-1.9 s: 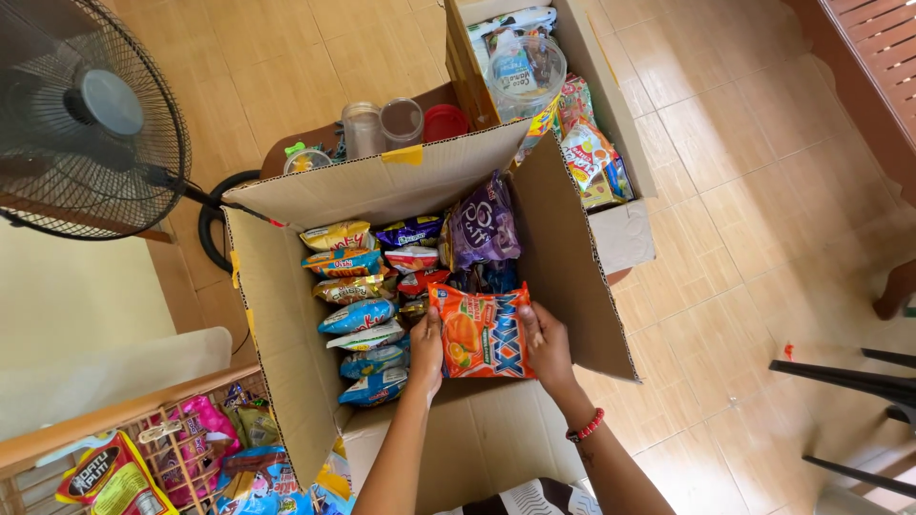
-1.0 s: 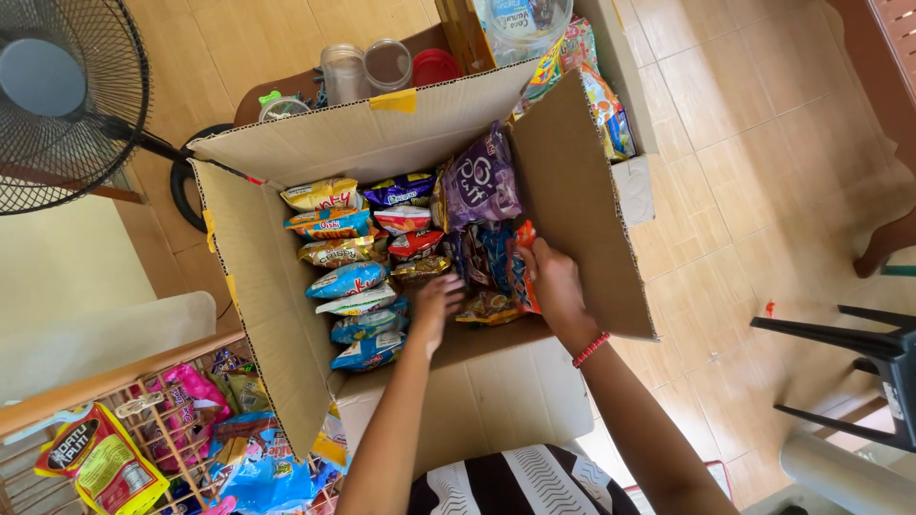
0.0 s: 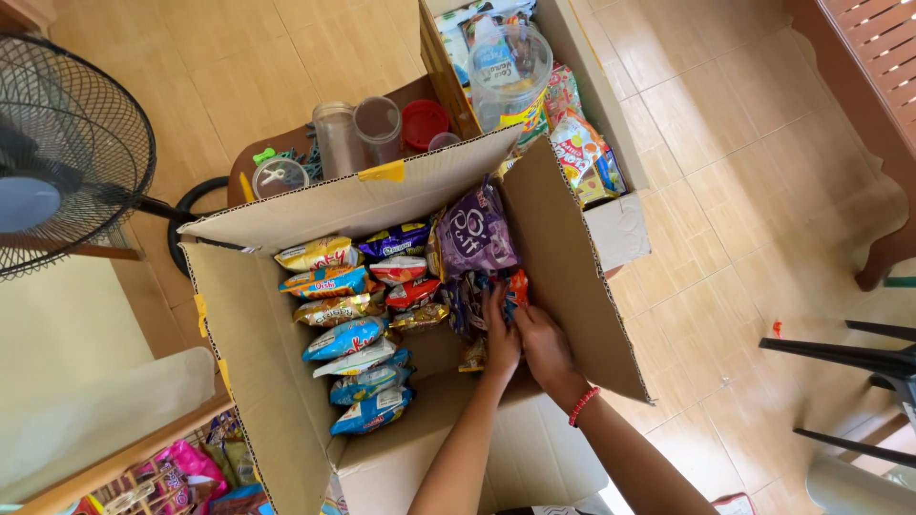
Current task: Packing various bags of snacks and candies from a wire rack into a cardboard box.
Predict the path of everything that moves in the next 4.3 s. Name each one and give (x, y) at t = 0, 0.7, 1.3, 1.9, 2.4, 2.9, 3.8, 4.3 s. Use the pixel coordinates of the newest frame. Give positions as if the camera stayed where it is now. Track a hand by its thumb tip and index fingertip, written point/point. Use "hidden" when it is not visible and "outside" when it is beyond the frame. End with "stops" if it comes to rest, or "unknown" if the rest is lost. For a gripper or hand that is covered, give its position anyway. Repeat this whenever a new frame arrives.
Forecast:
orange Maxx candy bag: (517, 290) (532, 293) (557, 300) (569, 310) stops
purple candy bag: (474, 232) (474, 232) (474, 232) (485, 215) (453, 241) (495, 227) (541, 248) (541, 248)
pale green and white candy bag: hidden hidden hidden (510, 233) (494, 229) (550, 265) (508, 311) (512, 304)
left hand: (512, 320)/(498, 286) (514, 324)/(506, 294) (477, 313)/(485, 291) (497, 235)/(456, 202) (443, 265)/(426, 230) (491, 253)/(478, 222) (472, 282)/(463, 280) (521, 315)/(490, 284)
right hand: (525, 331)/(518, 321) (539, 327)/(525, 288) (510, 339)/(509, 288) (517, 323)/(517, 291) (498, 247)/(503, 250) (556, 298)/(554, 289) (517, 331)/(520, 333) (532, 347)/(532, 317)

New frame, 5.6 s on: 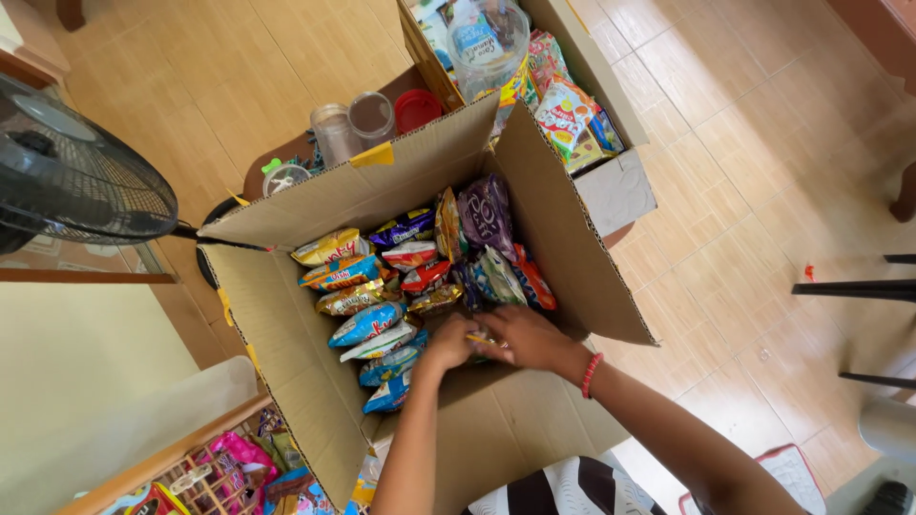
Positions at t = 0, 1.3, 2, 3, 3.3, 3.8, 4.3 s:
orange and green XO candy bag: (484, 340) (468, 210) (461, 212) (448, 227) (445, 231) (452, 229) (452, 245)
left hand: (472, 342)/(478, 332) (461, 216)/(449, 203) (470, 227)/(452, 206) (459, 235)/(435, 211) (457, 236)/(434, 216) (453, 241)/(432, 220) (453, 269)/(429, 244)
right hand: (482, 353)/(478, 319) (514, 326)/(511, 321) (498, 252)/(504, 221) (503, 258)/(500, 229) (511, 274)/(505, 244) (524, 280)/(517, 252) (536, 279)/(526, 261)

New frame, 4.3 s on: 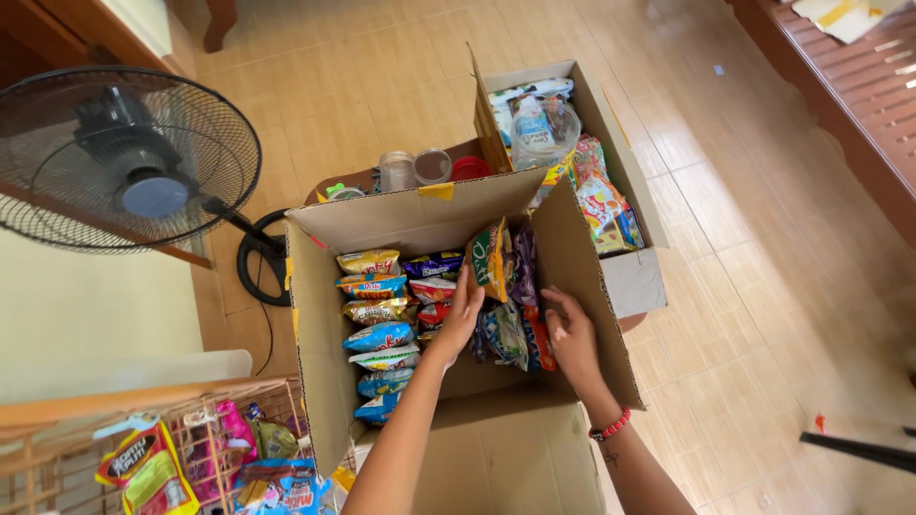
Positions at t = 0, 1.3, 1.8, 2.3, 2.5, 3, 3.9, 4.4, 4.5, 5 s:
right hand: (550, 312)/(544, 295) outside outside outside outside outside unknown

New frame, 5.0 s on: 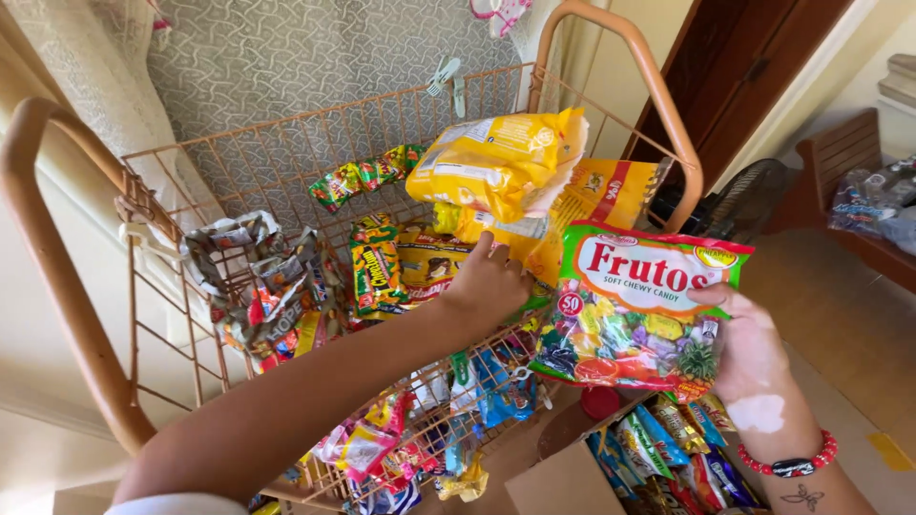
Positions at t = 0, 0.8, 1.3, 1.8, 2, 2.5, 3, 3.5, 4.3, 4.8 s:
Frutos candy bag: (640, 309) (470, 316) (462, 416) outside outside outside outside outside outside hidden
Frutos candy bag: (532, 298) hidden hidden hidden hidden hidden outside (683, 494) (720, 497) outside
left hand: (509, 305)/(514, 282) (528, 391)/(514, 363) (438, 450)/(388, 316) (549, 486)/(567, 494) (573, 507)/(587, 506) outside (695, 483)/(698, 508) (702, 486)/(700, 485) (708, 502)/(716, 490) outside
right hand: (696, 297)/(681, 279) (617, 235)/(531, 243) (572, 358)/(544, 345) outside outside outside outside outside outside outside

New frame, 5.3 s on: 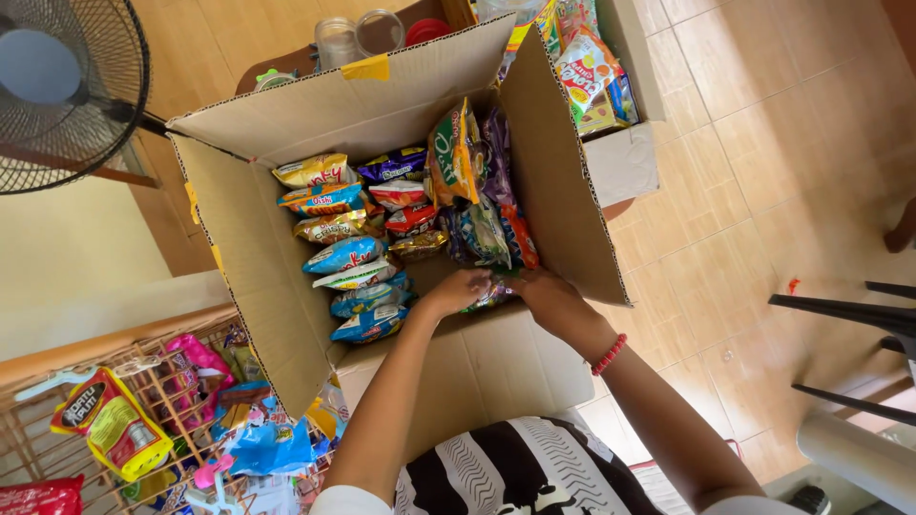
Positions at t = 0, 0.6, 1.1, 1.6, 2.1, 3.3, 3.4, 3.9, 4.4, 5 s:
left hand: (489, 286)/(494, 277) (496, 292)/(493, 275) (464, 322)/(459, 294) outside outside unknown
right hand: (535, 293)/(506, 278) (527, 299)/(533, 301) (487, 323)/(478, 302) outside outside unknown

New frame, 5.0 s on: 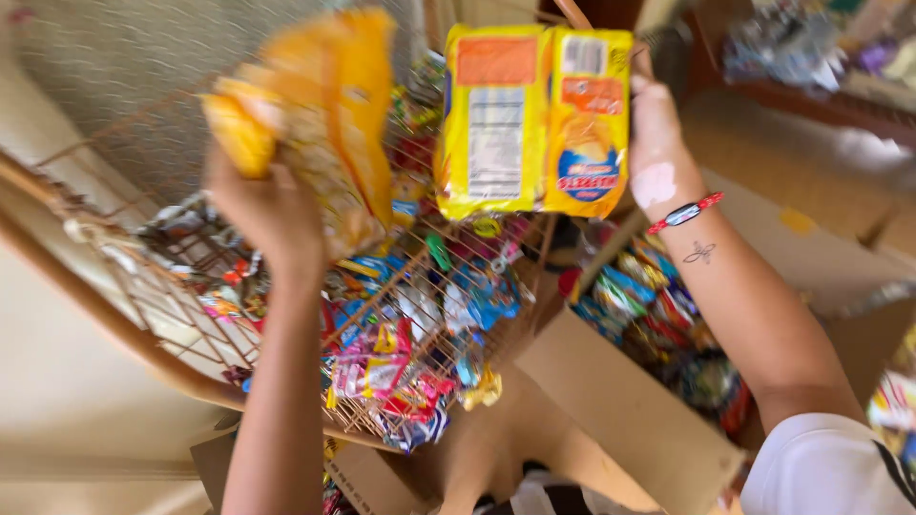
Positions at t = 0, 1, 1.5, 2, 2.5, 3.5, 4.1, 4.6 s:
yellow Fudgee Barr bag: (318, 129) (582, 319) (580, 326) (596, 288) (585, 297) (607, 347) (596, 332) (643, 350)
yellow Muffets snack pack: (532, 123) (665, 396) (694, 369) (778, 263) (742, 276) (749, 279) stops
left hand: (273, 144)/(256, 115) (617, 261)/(616, 263) (627, 259)/(621, 264) (632, 225)/(630, 235) (624, 227)/(621, 236) (651, 300)/(645, 296) (656, 280)/(663, 278) (660, 302)/(710, 274)
right hand: (618, 74)/(616, 54) (742, 396)/(708, 387) (710, 365)/(730, 366) (745, 283)/(762, 291) (706, 298)/(728, 299) (678, 305)/(690, 307) (645, 326)/(653, 292) (680, 317)/(707, 284)

